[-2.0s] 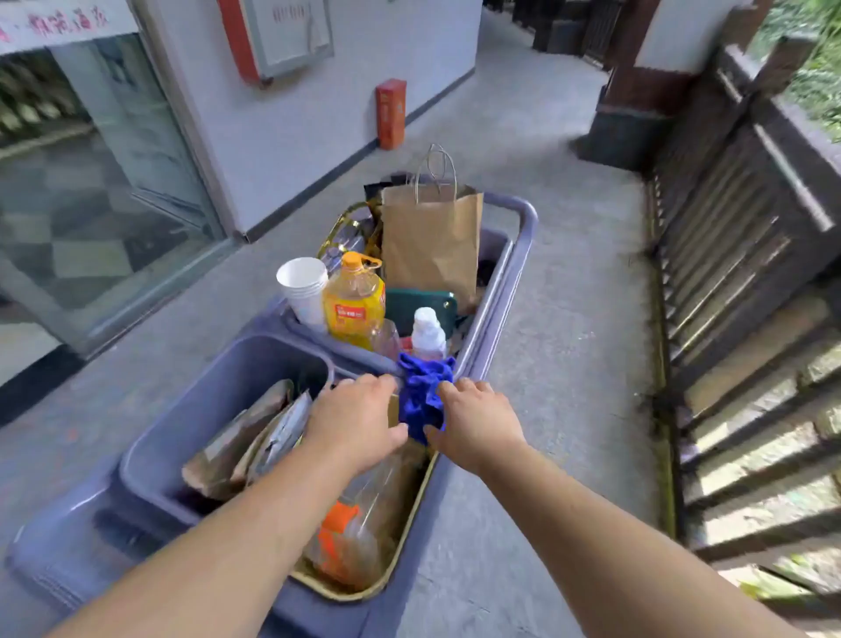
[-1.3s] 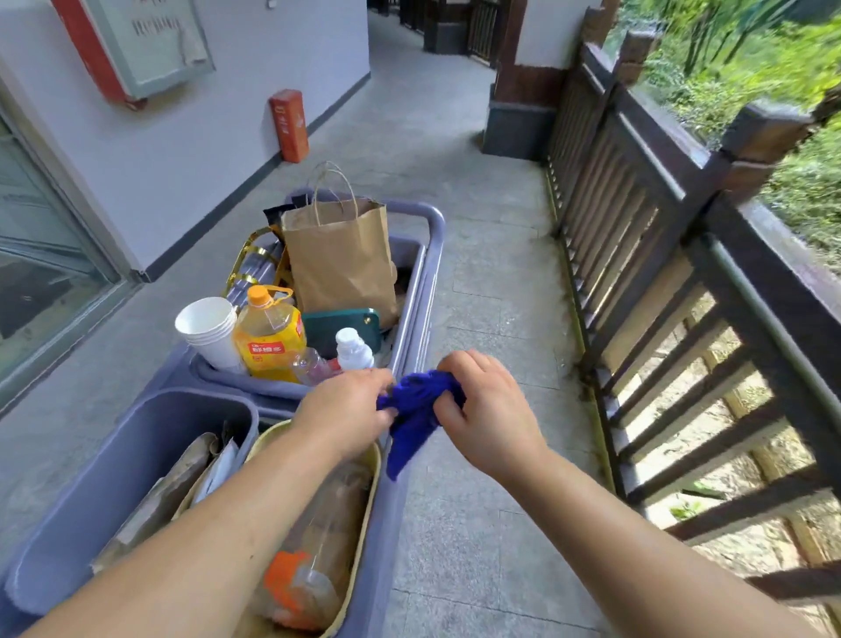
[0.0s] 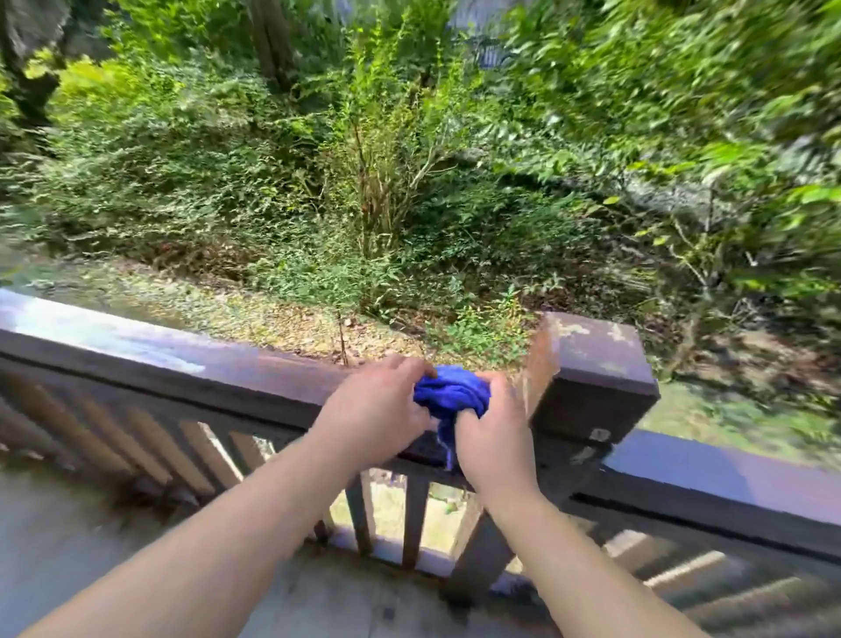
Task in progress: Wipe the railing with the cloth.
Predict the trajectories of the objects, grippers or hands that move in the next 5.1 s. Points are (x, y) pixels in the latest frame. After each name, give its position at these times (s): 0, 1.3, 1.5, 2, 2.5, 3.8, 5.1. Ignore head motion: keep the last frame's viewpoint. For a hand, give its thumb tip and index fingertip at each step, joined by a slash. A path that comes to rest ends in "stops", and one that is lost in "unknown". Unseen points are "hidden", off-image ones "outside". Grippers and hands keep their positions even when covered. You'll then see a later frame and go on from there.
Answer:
blue cloth: (451, 397) (361, 382) (347, 378) (394, 382) (352, 392) (118, 339) outside
left hand: (421, 410)/(432, 372) (327, 387)/(344, 383) (333, 394)/(319, 389) (378, 381)/(383, 380) (323, 394)/(341, 395) (90, 354)/(88, 357) outside
right hand: (468, 411)/(467, 386) (380, 421)/(421, 370) (369, 426)/(413, 374) (377, 435)/(418, 384) (363, 423)/(412, 376) (156, 380)/(210, 335) outside/(27, 288)

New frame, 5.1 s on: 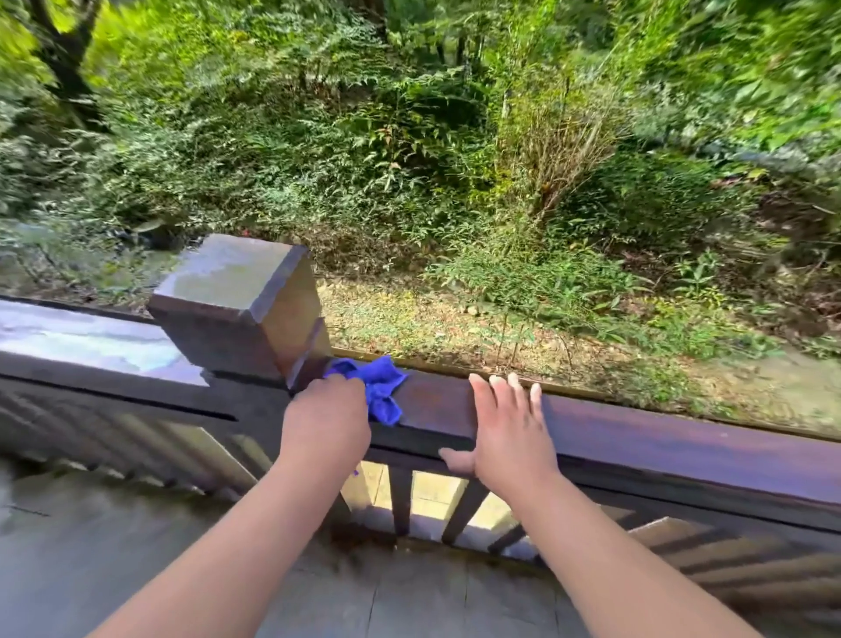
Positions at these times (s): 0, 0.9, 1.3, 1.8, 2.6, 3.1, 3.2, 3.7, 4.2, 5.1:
blue cloth: (376, 387) (138, 400) (183, 336) (151, 341) (0, 326) (2, 324) outside outside outside outside
left hand: (344, 412)/(352, 411) (109, 421)/(113, 410) (157, 347)/(180, 341) (118, 359)/(145, 353) outside outside outside outside outside outside
right hand: (440, 449)/(477, 375) (174, 507)/(180, 464) (115, 388)/(168, 323) (126, 371)/(190, 301) (62, 377)/(121, 313) (27, 363)/(92, 307) (13, 365)/(69, 304) outside outside outside

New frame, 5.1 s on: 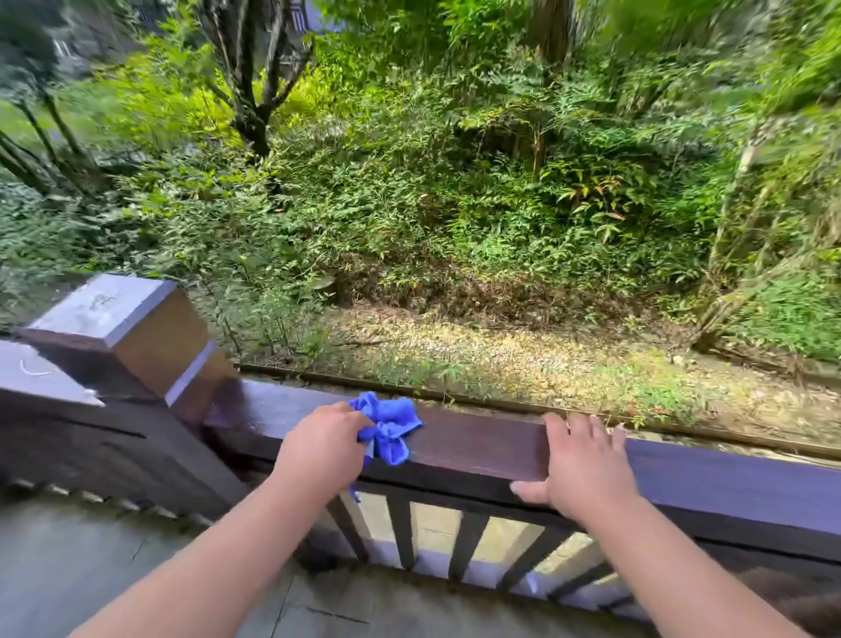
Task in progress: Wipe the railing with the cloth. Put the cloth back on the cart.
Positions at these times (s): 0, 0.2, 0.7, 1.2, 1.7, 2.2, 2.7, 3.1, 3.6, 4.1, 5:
blue cloth: (388, 428) (376, 424) (366, 437) (361, 362) (378, 372) (327, 425) (366, 379) (491, 372) outside outside hidden
left hand: (355, 438)/(367, 427) (343, 431)/(355, 424) (367, 357)/(348, 373) (369, 282)/(372, 306) (325, 353)/(321, 347) (298, 422)/(319, 418) (313, 360)/(314, 365) (444, 309)/(444, 314) outside outside unknown
right hand: (509, 482)/(549, 417) (437, 473)/(467, 400) (389, 398)/(389, 387) (414, 248)/(392, 261) (409, 283)/(400, 308) (349, 425)/(343, 426) (457, 327)/(441, 321) (670, 321)/(653, 315) outside unknown

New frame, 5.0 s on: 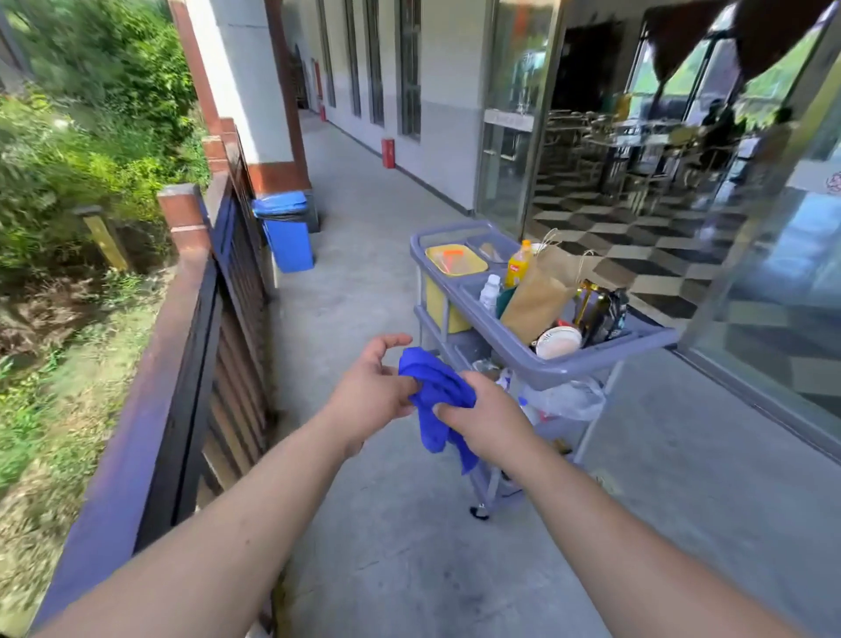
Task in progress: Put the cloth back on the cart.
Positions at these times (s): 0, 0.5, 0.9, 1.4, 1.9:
blue cloth: (438, 399) (405, 289) (404, 252) (445, 243) (459, 272)
left hand: (411, 387)/(412, 350) (396, 292)/(389, 276) (394, 256)/(394, 245) (435, 247)/(441, 237) (452, 271)/(459, 269)
right hand: (439, 406)/(445, 398) (415, 293)/(415, 290) (410, 254)/(408, 250) (448, 248)/(449, 242) (458, 277)/(467, 274)

